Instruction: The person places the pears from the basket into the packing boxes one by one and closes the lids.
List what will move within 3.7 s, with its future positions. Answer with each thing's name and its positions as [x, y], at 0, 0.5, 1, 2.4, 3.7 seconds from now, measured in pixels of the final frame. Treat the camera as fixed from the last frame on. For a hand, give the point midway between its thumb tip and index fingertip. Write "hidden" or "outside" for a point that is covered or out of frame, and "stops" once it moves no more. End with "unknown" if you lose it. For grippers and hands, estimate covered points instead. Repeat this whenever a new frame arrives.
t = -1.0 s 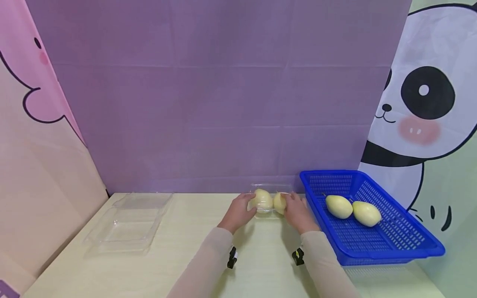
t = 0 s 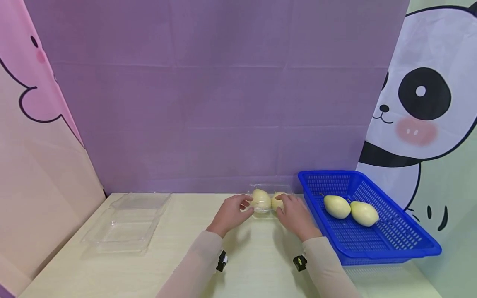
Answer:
left hand: [246, 203] [242, 205] [235, 208] [206, 209] [175, 206]
right hand: [269, 202] [266, 205] [259, 207] [233, 213] [215, 218]

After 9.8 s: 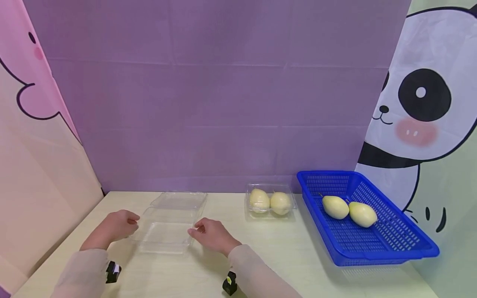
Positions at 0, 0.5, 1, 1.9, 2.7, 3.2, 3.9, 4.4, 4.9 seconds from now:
empty clear plastic clamshell box: [172, 223] [178, 222] [184, 222] [194, 221] [200, 221] [206, 222] [212, 222] stops
left hand: [135, 221] [141, 221] [148, 221] [158, 220] [166, 221] [172, 221] [178, 222] [181, 222] [182, 220]
right hand: [186, 227] [192, 227] [198, 228] [209, 227] [216, 226] [222, 226] [228, 227] [231, 227] [232, 228]

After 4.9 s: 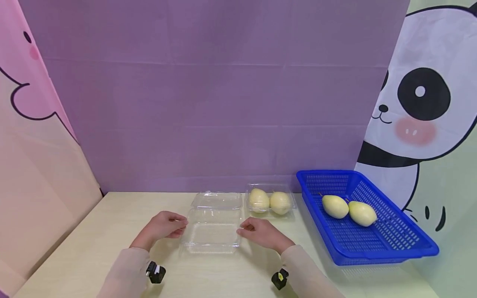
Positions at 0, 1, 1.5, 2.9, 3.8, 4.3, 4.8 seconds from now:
right hand: [232, 227] [233, 227] [237, 223] [258, 202] [286, 190] [298, 190] [309, 193]

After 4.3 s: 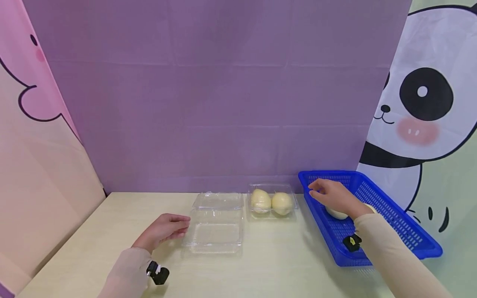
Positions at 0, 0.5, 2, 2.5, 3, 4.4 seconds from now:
right hand: [300, 191] [311, 193] [321, 204] [320, 206] [320, 208] [318, 212]

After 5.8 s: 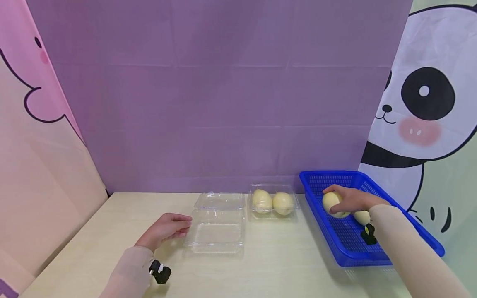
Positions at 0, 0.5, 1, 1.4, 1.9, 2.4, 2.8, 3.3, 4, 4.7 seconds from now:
pale yellow pear: [335, 204] [333, 200] [328, 196] [320, 195] [308, 197] [297, 198] [285, 201] [275, 203] [259, 207] [244, 211]
right hand: [318, 202] [314, 197] [309, 195] [303, 193] [292, 195] [283, 198] [274, 200] [262, 202] [246, 206] [232, 210]

